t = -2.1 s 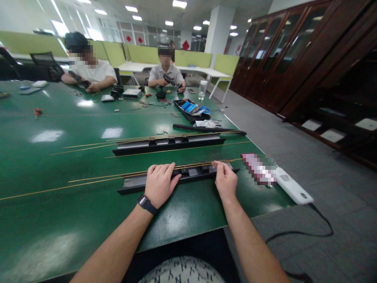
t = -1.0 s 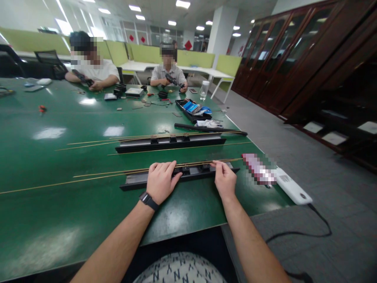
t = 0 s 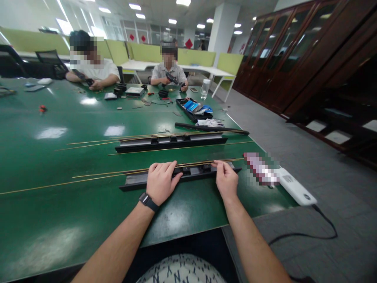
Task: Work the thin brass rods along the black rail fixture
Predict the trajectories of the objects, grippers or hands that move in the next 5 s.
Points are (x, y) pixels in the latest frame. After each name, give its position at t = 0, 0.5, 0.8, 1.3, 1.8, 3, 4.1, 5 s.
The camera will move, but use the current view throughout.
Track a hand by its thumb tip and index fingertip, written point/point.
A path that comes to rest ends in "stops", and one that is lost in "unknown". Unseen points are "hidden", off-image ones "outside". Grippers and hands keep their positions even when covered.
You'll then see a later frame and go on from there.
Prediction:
long thin brass rod: (126, 175) (127, 174) (128, 175) (128, 175) (129, 174) (126, 182) (126, 186) (128, 185)
left hand: (181, 173)/(177, 163) (181, 173)/(177, 163) (181, 173)/(177, 164) (181, 173)/(177, 163) (181, 173)/(177, 163) (182, 181)/(178, 171) (181, 186)/(178, 174) (180, 186)/(178, 176)
right hand: (220, 162)/(214, 162) (218, 162)/(213, 161) (218, 163)/(212, 161) (217, 163)/(211, 161) (220, 162)/(214, 160) (220, 169)/(214, 167) (222, 173)/(215, 171) (224, 173)/(217, 171)

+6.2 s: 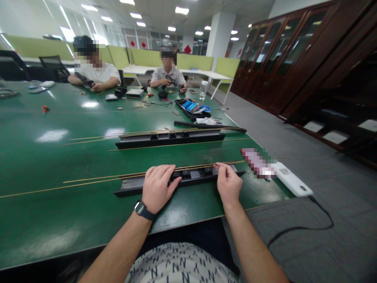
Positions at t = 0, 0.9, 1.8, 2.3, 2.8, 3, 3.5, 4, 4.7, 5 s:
long thin brass rod: (128, 178) (129, 178) (130, 177) (131, 177) (132, 177) (132, 177) (134, 177) (135, 176) (139, 176) (140, 175)

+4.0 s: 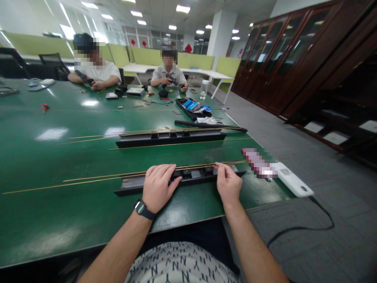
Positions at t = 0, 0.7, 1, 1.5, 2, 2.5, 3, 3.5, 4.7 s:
long thin brass rod: (135, 175) (139, 175) (140, 174) (142, 175) (145, 174) (144, 174) stops

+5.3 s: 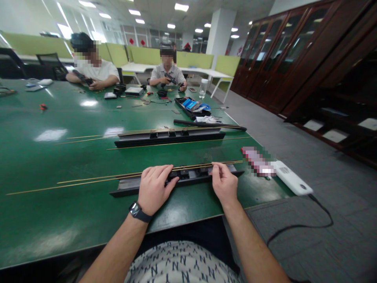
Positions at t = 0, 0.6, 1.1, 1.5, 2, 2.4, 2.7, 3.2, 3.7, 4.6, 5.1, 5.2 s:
long thin brass rod: (138, 176) (141, 176) (144, 175) (147, 174) (150, 173) (154, 174) (153, 174) (156, 173) (160, 172) (166, 171) stops
right hand: (215, 166)/(212, 163) (219, 165)/(214, 162) stops

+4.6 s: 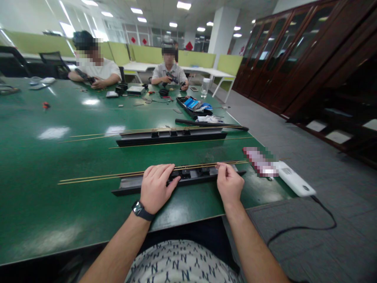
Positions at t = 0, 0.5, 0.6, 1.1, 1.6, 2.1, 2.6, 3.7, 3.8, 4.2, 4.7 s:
long thin brass rod: (168, 171) (169, 170) (171, 170) (174, 169) (177, 170) (179, 169) (182, 168) (189, 168) (189, 168) (192, 168) (194, 167)

